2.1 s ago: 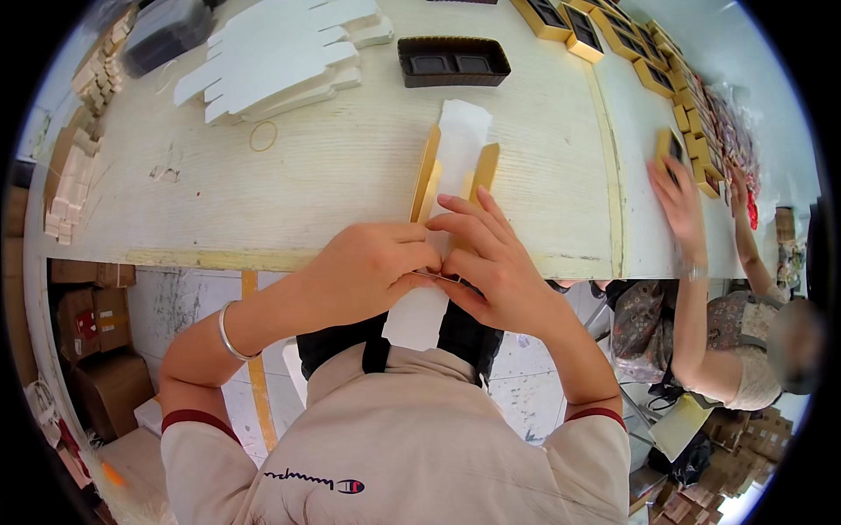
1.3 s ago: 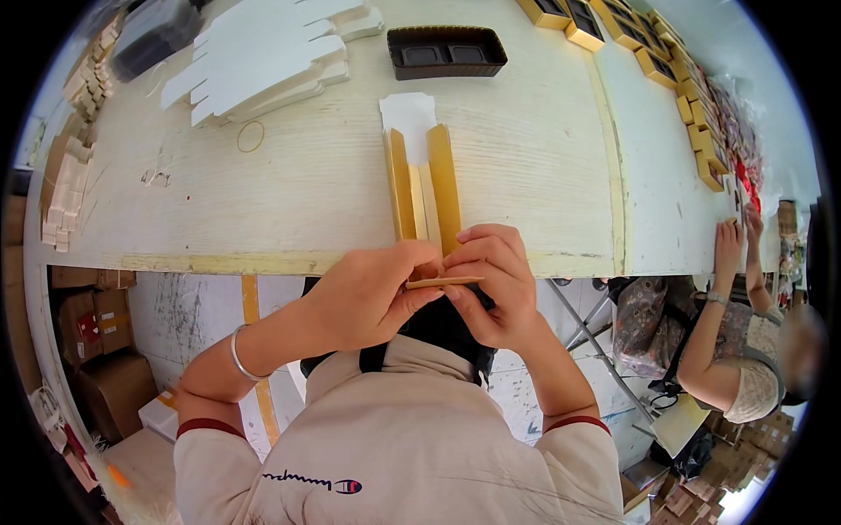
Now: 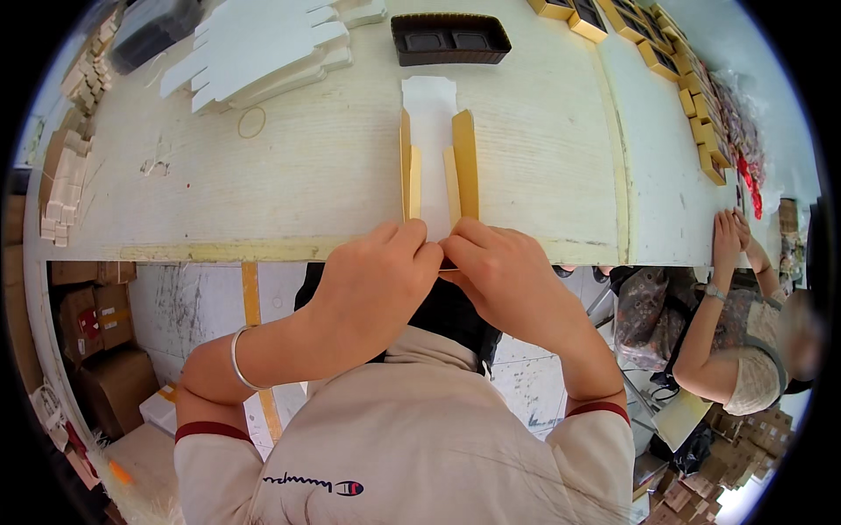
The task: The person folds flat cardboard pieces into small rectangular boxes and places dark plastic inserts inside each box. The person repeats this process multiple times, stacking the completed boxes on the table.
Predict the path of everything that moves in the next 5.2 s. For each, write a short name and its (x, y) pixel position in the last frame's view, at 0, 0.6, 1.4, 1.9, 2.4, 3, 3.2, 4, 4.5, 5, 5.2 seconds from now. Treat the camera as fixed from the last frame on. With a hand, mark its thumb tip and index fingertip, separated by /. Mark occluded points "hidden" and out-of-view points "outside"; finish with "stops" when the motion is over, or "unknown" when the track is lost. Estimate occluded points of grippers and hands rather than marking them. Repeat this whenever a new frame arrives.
gold and white cardboard box: (436, 181) (461, 184) (438, 213) (422, 206) (424, 198) (428, 196) (429, 196) (421, 186) (422, 187) (406, 206) (404, 205)
left hand: (402, 275)/(413, 269) (398, 265)/(402, 259) (393, 234)/(406, 208) (399, 268)/(408, 252) (420, 263)/(435, 244) (433, 264)/(425, 263) (429, 264)/(422, 261) (423, 248)/(427, 218) (415, 269)/(404, 259) (373, 228)/(385, 181) (372, 236)/(379, 187)
right hand: (460, 275)/(459, 266) (439, 280)/(441, 268) (483, 258)/(456, 225) (437, 262)/(451, 255) (457, 285)/(451, 240) (477, 279)/(456, 257) (475, 289)/(453, 274) (442, 257)/(443, 227) (456, 262)/(450, 256) (446, 265)/(447, 259) (440, 265)/(442, 263)

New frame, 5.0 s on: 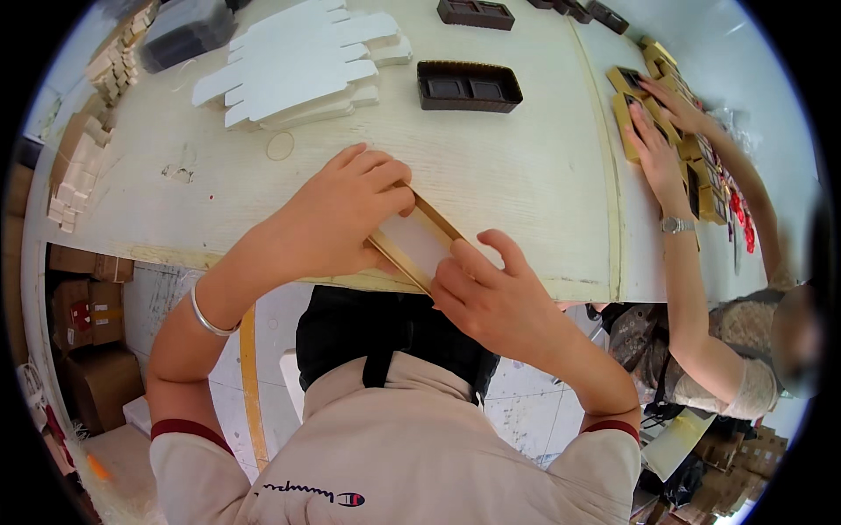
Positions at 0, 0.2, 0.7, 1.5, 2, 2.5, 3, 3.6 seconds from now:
gold and white cardboard box: (418, 240) (416, 240) (438, 249) (445, 245) (430, 245) (423, 233) (443, 249) (469, 245)
dark brown plastic insert: (469, 85) (469, 85) (465, 90) (523, 129) (554, 293) (546, 227) (446, 242) (462, 240)
left hand: (385, 259)/(401, 216) (384, 266)/(395, 221) (423, 294)/(413, 232) (447, 325)/(443, 242) (389, 287)/(403, 211) (388, 278)/(381, 192) (404, 290)/(410, 202) (408, 291)/(419, 216)
right hand: (451, 297)/(452, 291) (445, 297)/(447, 295) (490, 116)/(488, 107) (579, 101)/(559, 115) (543, 310)/(560, 219) (554, 256)/(557, 197) (457, 267)/(422, 216) (492, 277)/(495, 188)

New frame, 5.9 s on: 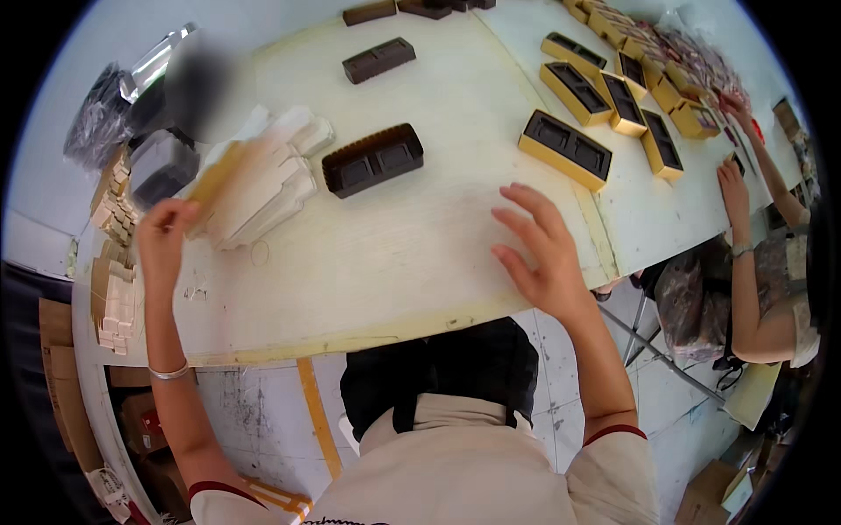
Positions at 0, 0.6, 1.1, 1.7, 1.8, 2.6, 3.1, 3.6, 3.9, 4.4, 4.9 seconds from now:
gold and white cardboard box: (236, 168) (427, 291) (426, 289) (411, 278) (411, 304) (416, 309) (411, 294) (410, 283) (413, 275) (401, 280) (386, 270)
left hand: (185, 211)/(187, 206) (416, 358)/(416, 338) (416, 359)/(405, 339) (402, 314)/(394, 296) (395, 311)/(395, 287) (393, 273)/(420, 251) (376, 276)/(400, 240) (390, 362)/(383, 319) (421, 342)/(412, 320) (413, 343)/(407, 337) (408, 342)/(406, 316)
right hand: (497, 249)/(498, 213) (450, 369)/(448, 351) (464, 342)/(456, 328) (421, 355)/(408, 301) (427, 377)/(406, 316) (444, 338)/(431, 326) (436, 287)/(416, 281) (444, 328)/(451, 319) (433, 335)/(436, 323) (467, 375)/(424, 350) (427, 331)/(426, 310)

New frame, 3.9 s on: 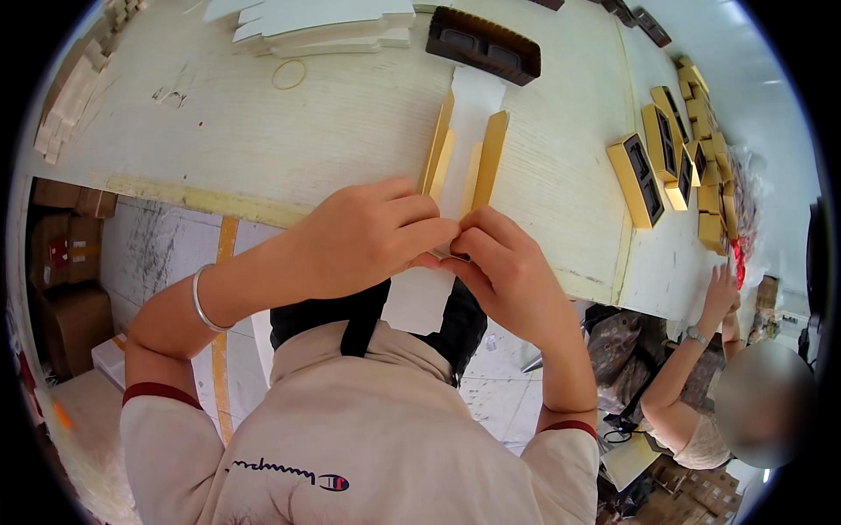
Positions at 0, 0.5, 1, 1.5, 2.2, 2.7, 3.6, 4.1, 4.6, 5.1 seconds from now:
gold and white cardboard box: (456, 190) (438, 188) (437, 169) (439, 166) (456, 171) (454, 170) (440, 203) (414, 202) (429, 202) (424, 187)
left hand: (426, 267)/(433, 240) (421, 265)/(420, 257) (433, 265)/(440, 234) (414, 260)/(424, 240) (419, 263)/(412, 254) (401, 260)/(399, 257) (376, 204)/(377, 181) (350, 145)/(383, 127) (402, 167)/(457, 97) (375, 277)/(380, 247)
right hand: (445, 266)/(461, 255) (451, 323)/(432, 279) (445, 260)/(463, 237) (446, 266)/(445, 236) (451, 270)/(458, 260) (442, 282)/(435, 258) (441, 284)/(443, 259) (384, 288)/(387, 250) (452, 298)/(446, 263) (436, 264)/(451, 254)

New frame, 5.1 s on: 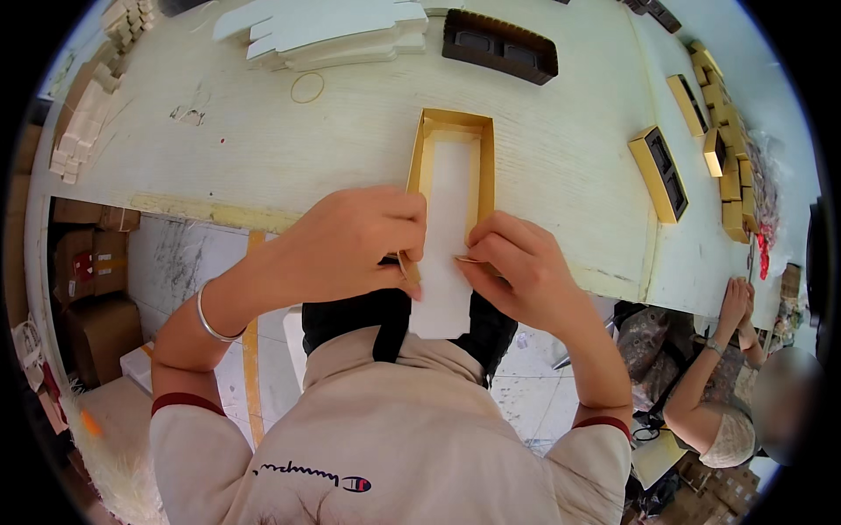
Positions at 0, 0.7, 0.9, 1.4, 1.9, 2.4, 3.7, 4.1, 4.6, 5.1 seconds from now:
gold and white cardboard box: (449, 194) (451, 180) (444, 181) (446, 177) (448, 171) (460, 193) stops
dark brown plastic insert: (499, 46) (499, 46) (499, 46) (499, 46) (499, 46) (499, 46) outside (488, 180) (474, 157) (460, 159)
left hand: (405, 285)/(409, 256) (437, 258)/(430, 248) (438, 259)/(429, 242) (440, 250)/(444, 208) (426, 252)/(428, 239) (403, 252)/(421, 247) (413, 245)/(406, 108) (433, 228)/(458, 129) (445, 203)/(432, 124) (418, 206)/(419, 119)
right hand: (465, 270)/(479, 259) (472, 302)/(447, 277) (477, 299)/(456, 273) (468, 239)/(476, 224) (452, 250)/(452, 236) (482, 136)/(466, 111) (597, 9)/(593, 21) (532, 94)/(494, 115) (520, 238)/(509, 219) (535, 254)/(544, 206)

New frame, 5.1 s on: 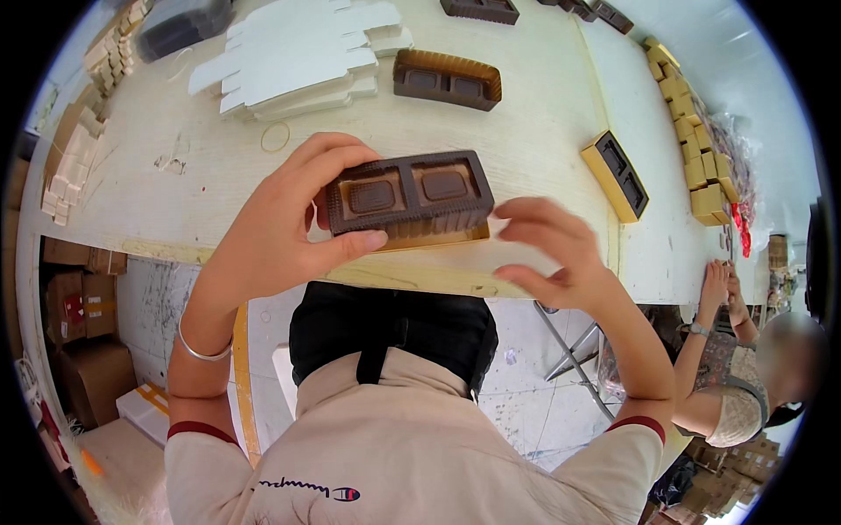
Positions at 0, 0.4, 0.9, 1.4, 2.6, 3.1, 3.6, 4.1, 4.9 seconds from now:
gold and white cardboard box: (420, 231) (426, 232) (417, 229) (520, 201) (595, 186) (595, 186) (595, 186) (595, 186) hidden
dark brown plastic insert: (409, 194) (427, 217) (416, 222) (525, 193) (608, 179) (608, 179) (608, 179) (608, 179) hidden
gold and white cardboard box: (293, 52) (293, 52) (293, 52) (293, 52) (406, 218) (413, 211) (410, 236) (454, 257) (416, 249)
left hand: (377, 239)/(372, 161) (397, 257)/(392, 186) (380, 266)/(409, 197) (387, 229)/(388, 133) (394, 274)/(397, 256) (400, 244)/(408, 233) (391, 295)/(408, 254) (389, 286)/(408, 244) (403, 293)/(413, 236)
right hand: (492, 270)/(495, 225) (470, 235)/(454, 192) (459, 269)/(442, 217) (540, 239)/(546, 200) (440, 299)/(442, 275) (458, 251)/(445, 232) (434, 302)/(441, 256) (416, 357)/(416, 268) (448, 298)/(444, 265)

